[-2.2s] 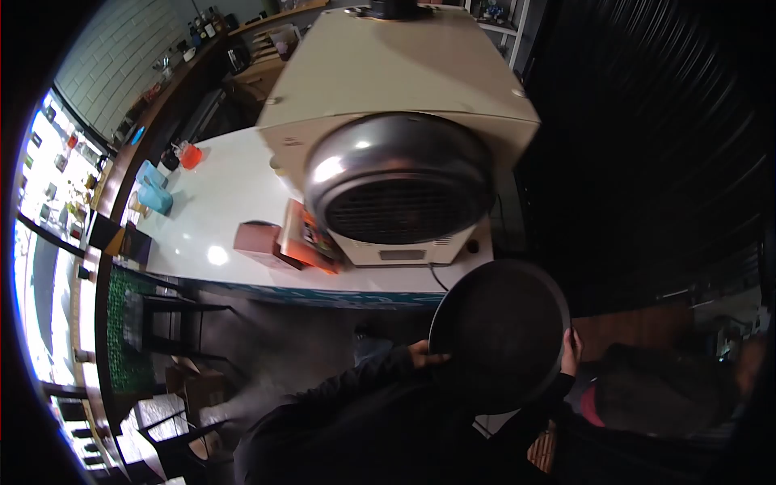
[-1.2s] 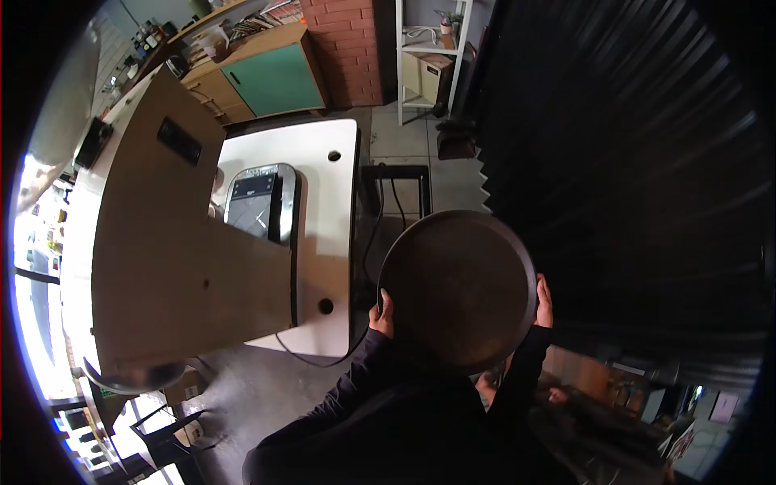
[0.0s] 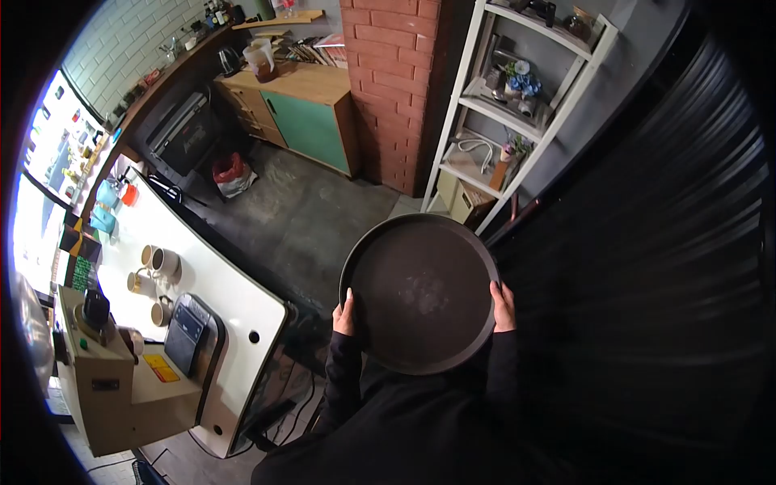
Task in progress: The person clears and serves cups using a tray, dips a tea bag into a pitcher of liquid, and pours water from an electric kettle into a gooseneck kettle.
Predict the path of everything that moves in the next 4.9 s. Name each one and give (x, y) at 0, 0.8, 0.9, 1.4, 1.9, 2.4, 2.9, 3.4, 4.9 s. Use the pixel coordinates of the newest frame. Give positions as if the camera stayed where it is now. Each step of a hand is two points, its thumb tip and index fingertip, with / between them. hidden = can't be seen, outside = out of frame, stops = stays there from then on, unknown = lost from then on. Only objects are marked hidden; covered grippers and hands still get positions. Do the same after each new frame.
round dark serving tray: (420, 293) (335, 145) (323, 142) (294, 111) (300, 89) (301, 84) (297, 78) stops
left hand: (350, 294)/(359, 301) (281, 156)/(294, 164) (274, 155)/(282, 161) (258, 122)/(261, 125) (271, 94)/(273, 100) (277, 87)/(277, 87) (263, 83)/(265, 83) (222, 83)/(225, 82) (186, 57)/(189, 55)
right hand: (493, 281)/(486, 283) (382, 121)/(379, 123) (366, 118)/(364, 121) (327, 97)/(333, 101) (321, 88)/(330, 88) (312, 96)/(322, 97) (293, 71)/(295, 69) (227, 74)/(227, 76) (193, 33)/(193, 34)

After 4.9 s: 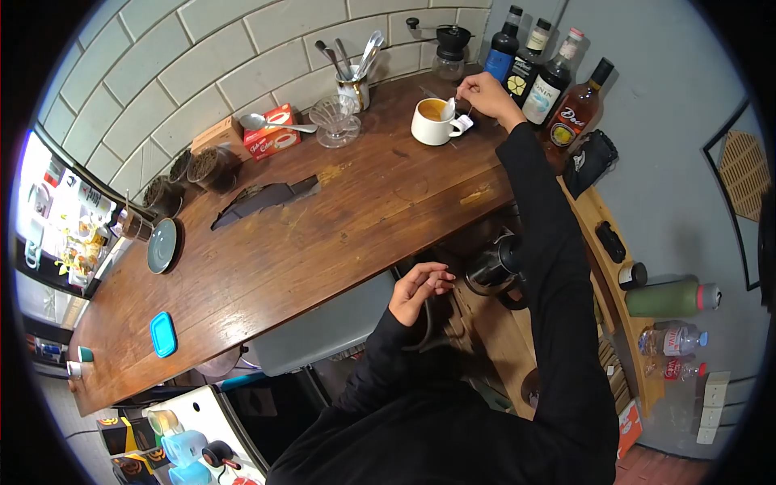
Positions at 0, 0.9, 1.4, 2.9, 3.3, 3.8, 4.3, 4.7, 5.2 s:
tea bag with string and white tag: (449, 109) (583, 410) (568, 411) (571, 408) (561, 417) (552, 404) (548, 397) stops
left hand: (434, 281)/(444, 266) (535, 380)/(539, 379) (552, 406)/(555, 400) (573, 416)/(577, 406) (573, 424)/(576, 416) (547, 405)/(552, 397) (533, 403)/(535, 393) (481, 368)/(489, 362) (428, 320)/(438, 316)
right hand: (460, 92)/(460, 95) (607, 422)/(603, 418) (587, 429)/(590, 424) (597, 419)/(598, 414) (576, 427)/(585, 420) (562, 450)/(571, 440) (567, 434)/(567, 429) (531, 391)/(528, 391) (468, 318)/(465, 320)

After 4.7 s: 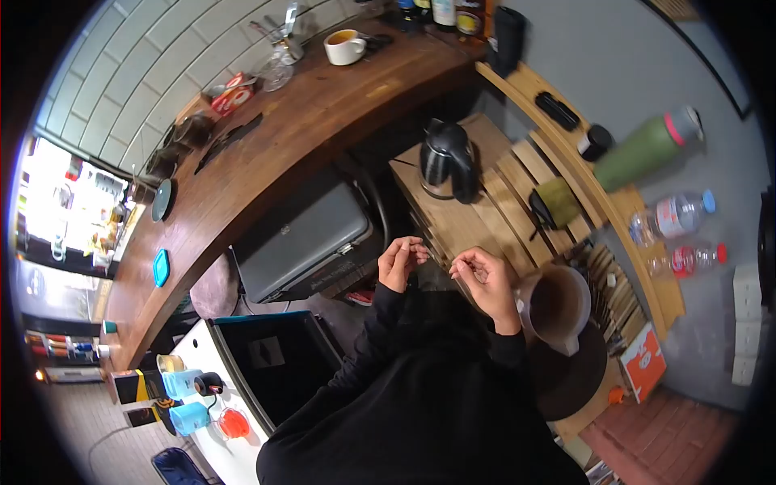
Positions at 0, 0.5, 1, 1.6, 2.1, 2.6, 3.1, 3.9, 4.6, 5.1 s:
tea bag with string and white tag: (527, 304) (527, 304) (527, 304) (527, 304) (527, 304) (527, 304) (527, 304) (527, 304) (539, 306) (559, 309)
small black gooseneck kettle: (207, 384) (207, 384) (207, 384) (207, 384) (208, 385) (220, 378) (396, 389) (618, 358) (613, 323) (617, 316)
small black kettle lid with brown knob: (204, 384) (204, 384) (204, 384) (204, 384) (202, 383) (213, 373) (402, 389) (623, 361) (607, 322) (608, 316)
left hand: (404, 243)/(417, 240) (340, 194)/(352, 192) (270, 233)/(278, 225) (289, 384)/(292, 377) (252, 435)/(255, 429) (245, 436)/(250, 431) (319, 400)/(328, 397) (517, 311)/(517, 292) (521, 300)/(517, 304) (550, 302)/(551, 297)
right hand: (459, 264)/(456, 264) (374, 186)/(373, 189) (300, 221)/(300, 224) (279, 375)/(275, 371) (216, 406)/(190, 395) (217, 394)/(195, 387) (394, 428)/(394, 410) (612, 394)/(638, 373) (606, 357)/(624, 326) (613, 351)/(627, 325)

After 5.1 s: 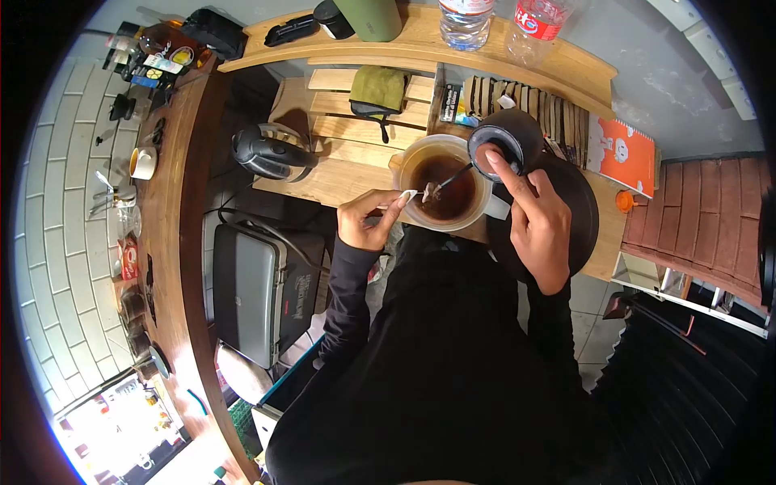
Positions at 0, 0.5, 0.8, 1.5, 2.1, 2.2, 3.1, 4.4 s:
tea bag with string and white tag: (432, 193) (431, 197) (434, 198) (438, 202) (447, 203) stops
small black gooseneck kettle: (507, 144) (512, 148) (514, 156) (518, 165) (529, 168) stops
small black kettle lid with brown knob: (492, 155) (498, 159) (500, 169) (505, 177) (516, 181) stops
left hand: (401, 201)/(401, 194) (408, 193)/(404, 187) (409, 197)/(407, 191) (416, 202)/(414, 197) (421, 203)/(419, 197) (422, 198)/(420, 193) (424, 205)/(423, 196) (428, 203)/(427, 195)
right hand: (524, 193)/(497, 157) (526, 195)/(499, 158) (526, 200)/(500, 163) (531, 206)/(504, 171) (536, 206)/(513, 172) stops

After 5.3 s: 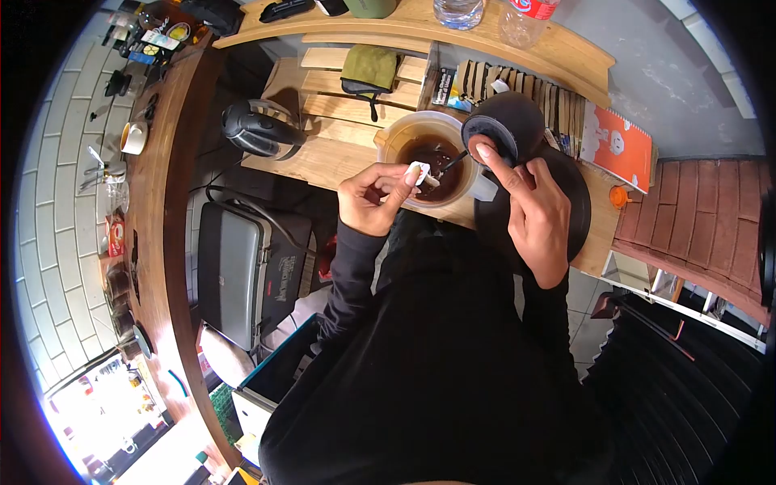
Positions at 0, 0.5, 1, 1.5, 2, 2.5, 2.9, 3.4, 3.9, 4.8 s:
small black gooseneck kettle: (504, 129) (503, 128) (504, 130) (507, 132) (511, 136) (514, 155) (535, 185) stops
small black kettle lid with brown knob: (486, 145) (484, 146) (485, 145) (489, 147) (498, 146) (528, 148) (548, 181) (542, 186) (545, 188) (556, 210)
left hand: (415, 177)/(413, 170) (413, 175)/(412, 166) (412, 171)/(411, 164) (412, 176)/(411, 167) (411, 176)/(411, 169) (413, 179)/(412, 171) (407, 176)/(407, 170) (400, 173)/(397, 168) (402, 175)/(399, 169) (371, 181)/(365, 169)
right hand: (523, 185)/(490, 147) (523, 187)/(488, 148) (523, 183)/(490, 148) (525, 188)/(496, 149) (529, 190)/(507, 150) (529, 190)/(542, 145) (542, 199)/(561, 181) (537, 200)/(556, 185) (545, 190)/(559, 185) (558, 205)/(567, 209)

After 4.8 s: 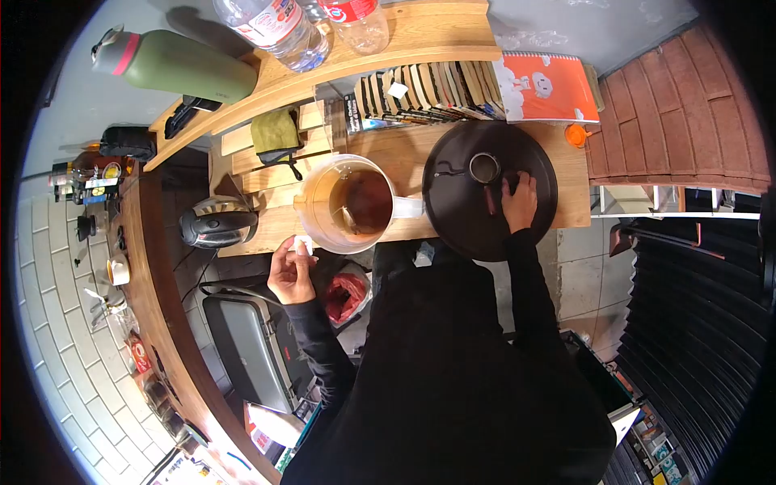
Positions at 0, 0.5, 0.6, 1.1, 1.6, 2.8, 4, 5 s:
small black gooseneck kettle: (483, 167) (481, 168) (480, 169) (480, 168) (491, 160) (230, 310) (244, 316) (270, 275)
steel and black electric kettle: (218, 223) (218, 223) (218, 223) (218, 223) (218, 223) (218, 223) (198, 233) (283, 327)
left hand: (301, 248)/(294, 239) (310, 246)/(305, 236) (308, 248)/(305, 236) (333, 247)/(319, 234) (318, 254)/(310, 245) (234, 330)/(241, 326) (239, 336)/(252, 336) (258, 304)/(271, 305)
right hand: (508, 178)/(520, 178) (483, 193)/(482, 203) (482, 195)/(480, 204) (478, 199)/(479, 204) (471, 212)/(471, 204) (237, 302)/(238, 294) (202, 245)/(206, 245) (297, 351)/(304, 353)

